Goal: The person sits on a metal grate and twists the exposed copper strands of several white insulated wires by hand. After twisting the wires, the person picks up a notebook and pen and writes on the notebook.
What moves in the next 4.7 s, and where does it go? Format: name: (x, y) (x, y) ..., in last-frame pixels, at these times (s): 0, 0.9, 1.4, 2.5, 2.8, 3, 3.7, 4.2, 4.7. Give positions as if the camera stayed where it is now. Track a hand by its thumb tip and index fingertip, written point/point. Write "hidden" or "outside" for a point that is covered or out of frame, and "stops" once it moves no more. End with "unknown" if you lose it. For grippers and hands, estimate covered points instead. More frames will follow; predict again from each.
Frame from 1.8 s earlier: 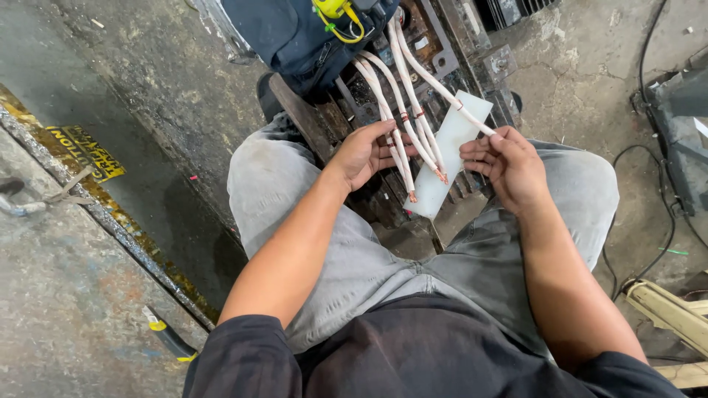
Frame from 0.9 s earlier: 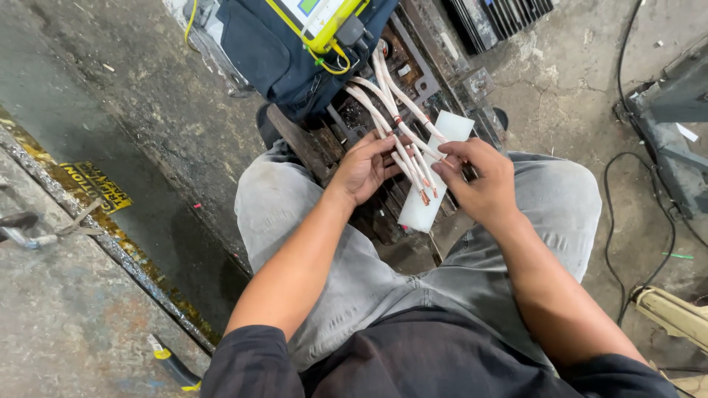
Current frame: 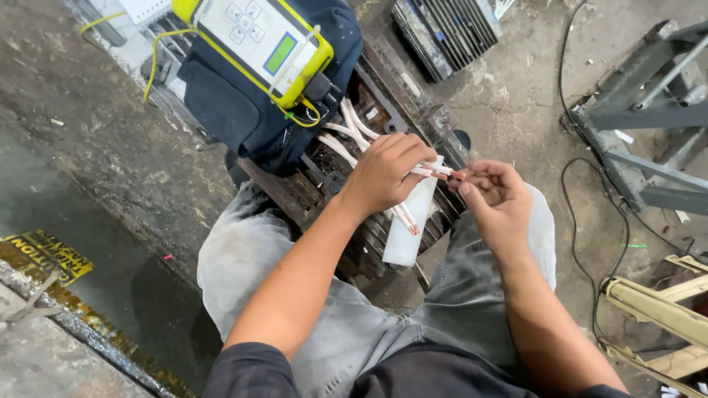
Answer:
bundle of white insulated wires: (412, 164) (361, 113) (349, 109) (367, 113) (371, 114) (374, 117) (362, 108) (375, 108) (375, 109)
left hand: (432, 174)/(434, 158) (371, 92)/(385, 99) (356, 87)/(368, 93) (388, 108)/(392, 122) (392, 111)/(391, 127) (398, 118)/(395, 137) (380, 96)/(387, 113) (395, 111)/(395, 82) (400, 109)/(388, 91)
right hand: (463, 185)/(474, 168) (388, 76)/(389, 76) (377, 75)/(374, 77) (403, 108)/(387, 93) (408, 96)/(408, 88) (403, 92)/(418, 93) (385, 102)/(384, 90) (398, 77)/(401, 77) (393, 103)/(399, 93)

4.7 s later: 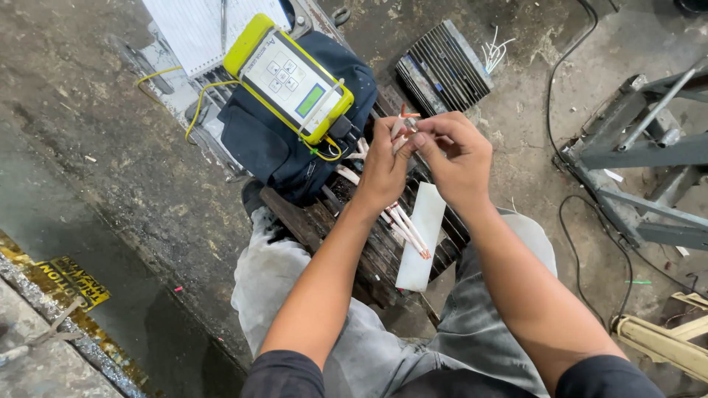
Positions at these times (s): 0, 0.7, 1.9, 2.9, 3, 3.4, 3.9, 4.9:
bundle of white insulated wires: (398, 138) (391, 137) (390, 136) (389, 134) (389, 134) (390, 135) (393, 132) (406, 153)
left hand: (420, 138)/(408, 124) (408, 135)/(399, 132) (409, 137)/(397, 132) (411, 135)/(396, 137) (411, 134)/(396, 134) (416, 141)/(398, 135) (411, 132)/(406, 131) (422, 156)/(423, 144)
right hand: (415, 133)/(420, 125) (413, 129)/(408, 130) (413, 126)/(417, 128) (406, 129)/(411, 114) (407, 130)/(411, 116) (412, 139)/(409, 127) (411, 126)/(415, 124) (425, 149)/(429, 137)

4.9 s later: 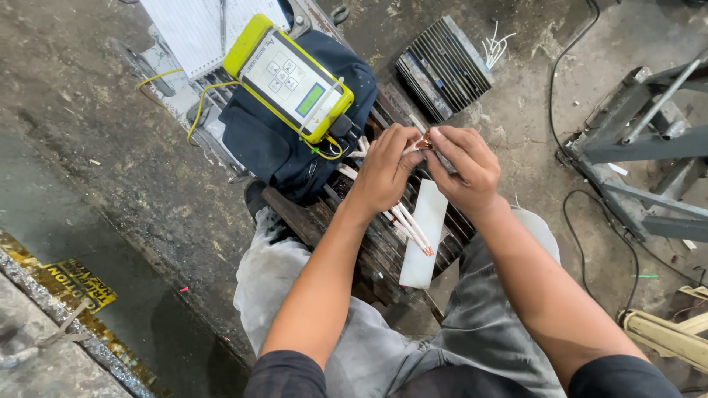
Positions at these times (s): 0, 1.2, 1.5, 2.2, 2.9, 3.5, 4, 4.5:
bundle of white insulated wires: (405, 150) (395, 153) (397, 153) (395, 159) (387, 173) (387, 173) (389, 168) (391, 168)
left hand: (421, 152)/(422, 140) (420, 149)/(425, 153) (419, 153)/(424, 157) (418, 162)/(419, 161) (415, 188)/(410, 177) (425, 205)/(415, 194) (426, 201)/(423, 187) (423, 200)/(421, 185)
right hand: (424, 145)/(428, 134) (421, 149)/(422, 136) (428, 149)/(426, 142) (421, 158)/(424, 153) (419, 178)/(419, 180) (423, 192)/(429, 203) (435, 180)/(427, 196) (425, 191)/(423, 188)

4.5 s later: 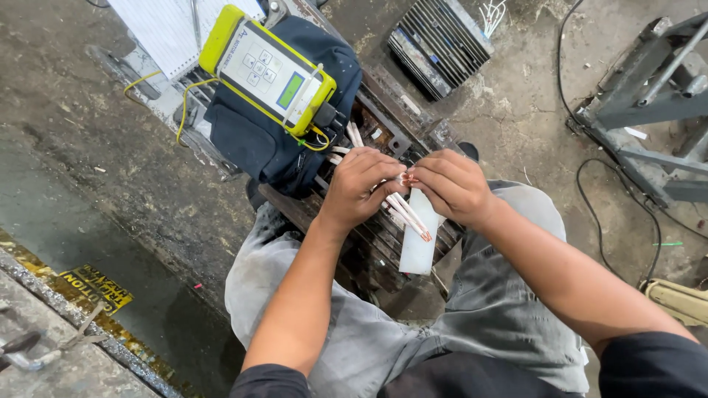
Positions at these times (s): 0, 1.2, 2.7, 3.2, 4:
bundle of white insulated wires: (374, 157) (373, 155) (375, 155) (390, 166) (375, 185)
left hand: (409, 188)/(407, 172) (402, 182)/(399, 166) (414, 180)/(408, 178) (406, 194)/(395, 172) (361, 202)/(366, 217)
right hand: (410, 179)/(408, 175) (404, 172)/(404, 170) (404, 171)/(403, 185) (391, 176)/(387, 189) (383, 201)/(375, 208)

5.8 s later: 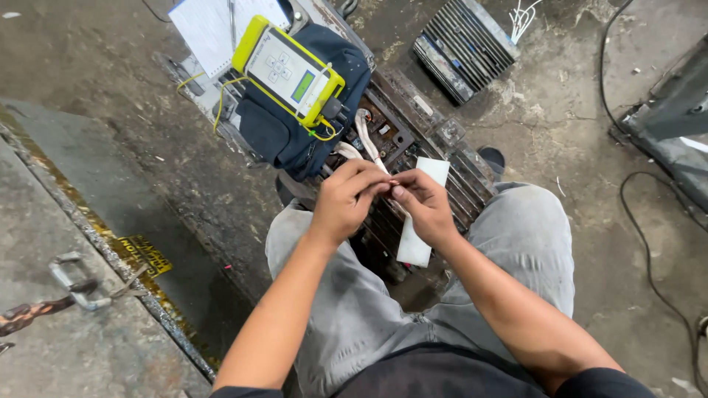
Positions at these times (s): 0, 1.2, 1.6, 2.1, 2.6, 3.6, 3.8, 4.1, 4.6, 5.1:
bundle of white insulated wires: (376, 161) (383, 128) (358, 149) (369, 166) (382, 179) (380, 182) (382, 184) (358, 117) (396, 91) (388, 77)
left hand: (387, 181)/(392, 178) (379, 90)/(385, 102) (373, 153)/(384, 161) (376, 197)/(388, 193) (359, 197)/(364, 193) (404, 208)/(406, 217) (392, 221)/(384, 176) (379, 99)/(382, 117) (412, 67)/(408, 94) (400, 60)/(392, 77)
right hand: (396, 188)/(391, 179) (383, 109)/(384, 102) (386, 168)/(391, 173) (397, 194)/(400, 198) (415, 195)/(390, 219) (434, 208)/(429, 214) (441, 208)/(437, 213) (444, 207)/(441, 210) (428, 211)/(426, 214) (427, 207)/(425, 210)

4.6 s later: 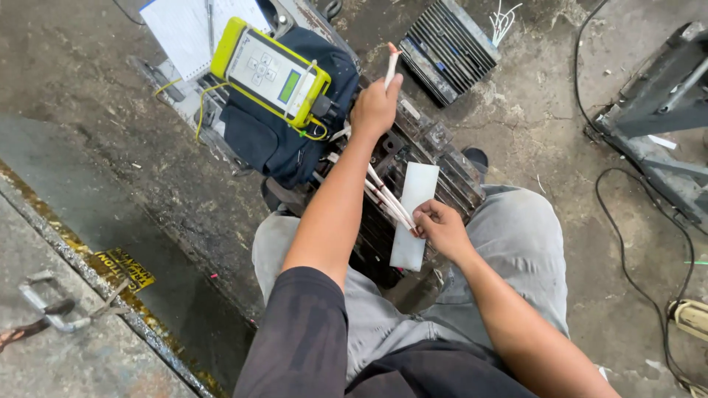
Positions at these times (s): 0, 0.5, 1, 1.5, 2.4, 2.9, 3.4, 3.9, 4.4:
bundle of white insulated wires: (382, 97) (373, 82) (369, 112) (369, 112) (378, 128) (386, 132) (387, 125) (384, 140) (384, 140)
left hand: (398, 75)/(394, 100) (385, 66)/(377, 82) (347, 151)/(332, 126) (346, 190)/(339, 175) (372, 157)/(360, 161) (356, 166)/(347, 145) (415, 113)/(414, 103) (393, 152)/(388, 138) (369, 220)/(363, 199)
right hand: (417, 215)/(415, 218) (416, 211)/(413, 214) (417, 211)/(414, 209) (411, 209)/(412, 202) (377, 113)/(377, 117) (394, 141)/(396, 127) (411, 116)/(408, 107) (435, 168)/(435, 160) (406, 223)/(406, 217)

